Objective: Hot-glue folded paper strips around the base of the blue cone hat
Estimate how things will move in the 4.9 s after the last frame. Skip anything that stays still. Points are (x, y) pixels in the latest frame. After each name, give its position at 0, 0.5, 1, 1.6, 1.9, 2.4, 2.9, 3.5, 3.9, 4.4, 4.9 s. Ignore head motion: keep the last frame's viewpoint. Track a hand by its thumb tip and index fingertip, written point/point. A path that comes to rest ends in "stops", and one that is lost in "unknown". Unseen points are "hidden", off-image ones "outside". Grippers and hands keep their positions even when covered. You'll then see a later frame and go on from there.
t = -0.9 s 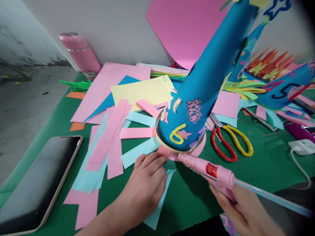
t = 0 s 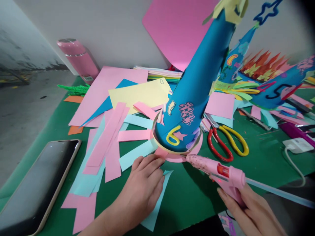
pink hot glue gun: (222, 173) (258, 134) (240, 128) (243, 131) stops
folded light blue paper strip: (157, 206) (157, 206) (164, 193) (170, 203) (174, 191) (168, 186) (169, 184) stops
left hand: (161, 176)/(167, 178) (161, 176)/(166, 178) (161, 180)/(157, 197) (175, 173)/(171, 190) (166, 171)/(170, 168) (163, 171)/(169, 164) (162, 172)/(172, 161) (162, 171)/(172, 162) (161, 171)/(172, 161) stops
right hand: (228, 201)/(221, 187) (253, 147)/(252, 143) (248, 133)/(248, 132) (184, 174)/(186, 161) (186, 168)/(189, 156) (180, 164)/(184, 152) (179, 162)/(185, 155) (180, 163)/(185, 153) (182, 163)/(186, 151) (186, 171)/(180, 163) (184, 172)/(174, 163)

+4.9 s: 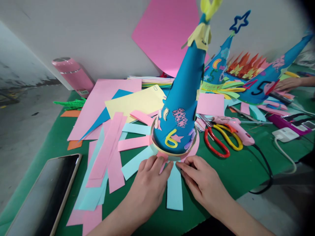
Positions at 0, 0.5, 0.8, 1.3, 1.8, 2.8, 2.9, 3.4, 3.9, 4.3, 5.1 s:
left hand: (163, 175)/(174, 164) (163, 174)/(174, 163) (163, 175)/(174, 164) (165, 173)/(173, 160) (165, 172)/(173, 160) (165, 173)/(173, 160) (165, 173)/(172, 160) (166, 173)/(172, 159) (166, 174)/(172, 160) (166, 173)/(172, 160) (163, 183)/(171, 167)
right hand: (186, 173)/(175, 165) (186, 172)/(175, 164) (185, 171)/(176, 161) (183, 169)/(175, 159) (185, 170)/(177, 160) (184, 172)/(176, 159) (183, 173)/(174, 158) (183, 171)/(173, 158) (184, 170)/(173, 158) (185, 169)/(176, 159) (209, 155)/(201, 140)

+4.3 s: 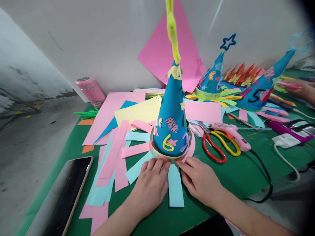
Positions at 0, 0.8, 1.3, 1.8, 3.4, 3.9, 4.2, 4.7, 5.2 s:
blue cone hat with yellow topper: (172, 114) (172, 114) (173, 118) (197, 80) (169, 110) stops
folded light blue paper strip: (176, 186) (175, 188) (175, 188) (139, 172) (143, 165) stops
folded pink paper strip: (114, 150) (114, 150) (114, 150) (114, 150) (114, 148) (104, 189) outside (173, 173) (174, 163)
left hand: (165, 175)/(172, 164) (161, 182)/(169, 169) (143, 220)/(153, 208) (126, 218)/(133, 207) (101, 173)/(100, 182) unknown
right hand: (183, 172)/(175, 162) (202, 158)/(195, 144) (172, 138)/(176, 97) (176, 110)/(214, 57) (185, 166)/(184, 149) (169, 203)/(171, 162) outside (179, 171)/(182, 185) (176, 166)/(177, 176)

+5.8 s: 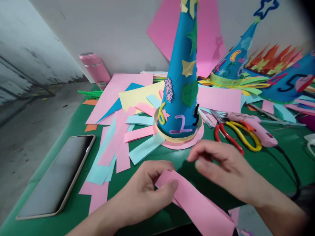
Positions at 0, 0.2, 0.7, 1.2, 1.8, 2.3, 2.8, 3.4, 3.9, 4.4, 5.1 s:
folded pink paper strip: (196, 206) (183, 185) (180, 164) (182, 164) (182, 164) (180, 166) (177, 179) (175, 164) (187, 152) (190, 153) (189, 151)
left hand: (177, 181)/(173, 197) (175, 168)/(173, 177) (173, 153)/(174, 163) (177, 157)/(178, 168) (178, 159)/(181, 170) (175, 153)/(174, 166) (177, 161)/(175, 171) (181, 161)/(176, 172) (182, 165)/(175, 177) (187, 168)/(179, 182) (185, 169)/(176, 176)
right hand: (194, 164)/(194, 171) (172, 175)/(190, 180) (174, 150)/(175, 159) (173, 150)/(175, 157) (174, 148)/(179, 159) (172, 151)/(180, 161) (174, 154)/(180, 158) (183, 141)/(190, 151) (204, 130)/(206, 139) (209, 133)/(210, 141) (209, 133)/(209, 140)

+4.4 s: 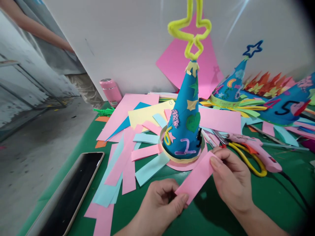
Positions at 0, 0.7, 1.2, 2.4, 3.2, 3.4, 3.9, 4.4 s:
pink hot glue gun: (256, 148) (256, 148) (256, 148) (256, 148) (256, 148) (254, 146) (274, 147) (226, 176)
folded pink paper strip: (196, 178) (195, 175) (199, 177) (191, 197) (188, 197) (191, 203) (181, 204) (160, 210)
left hand: (194, 193)/(186, 208) (193, 194)/(183, 201) (190, 192)/(194, 215) (194, 173)/(191, 185) (187, 180)/(186, 192) (190, 186)/(189, 197) (184, 193)/(187, 201) (165, 179)/(169, 185)
right hand: (213, 159)/(214, 166) (213, 159)/(214, 166) (215, 156)/(215, 163) (193, 169)/(199, 177) (258, 157)/(258, 150) (263, 157)/(269, 151) (278, 164)/(273, 158) (227, 202)/(219, 188)

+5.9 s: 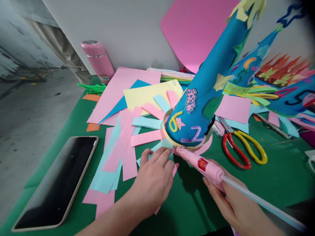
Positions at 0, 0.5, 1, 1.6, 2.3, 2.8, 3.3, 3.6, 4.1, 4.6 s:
pink hot glue gun: (203, 166) (206, 167) (204, 165) (211, 168) (215, 170) (239, 172) (266, 136) (259, 134) (301, 146) (301, 146)
folded light blue paper strip: (159, 146) (159, 146) (159, 146) (159, 146) (159, 146) (159, 146) (159, 146) (159, 146) (159, 146) (164, 151)
folded pink paper strip: (175, 170) (175, 170) (175, 170) (175, 170) (175, 170) (174, 171) (177, 173) (179, 176) (193, 208) (202, 188)
left hand: (171, 170)/(173, 171) (171, 169)/(172, 172) (171, 169)/(173, 171) (171, 170)/(172, 172) (171, 169)/(172, 172) (170, 168)/(173, 171) (173, 169)/(174, 173) (177, 171)/(176, 176) (194, 175)/(194, 187) (171, 163)/(171, 152)
right hand: (209, 185)/(201, 167) (212, 187)/(204, 168) (209, 184)/(202, 164) (215, 189)/(207, 167) (216, 190)/(209, 169) (235, 194)/(232, 180) (267, 141)/(263, 137) (267, 139)/(265, 137) (213, 185)/(210, 171) (209, 166)/(211, 160)

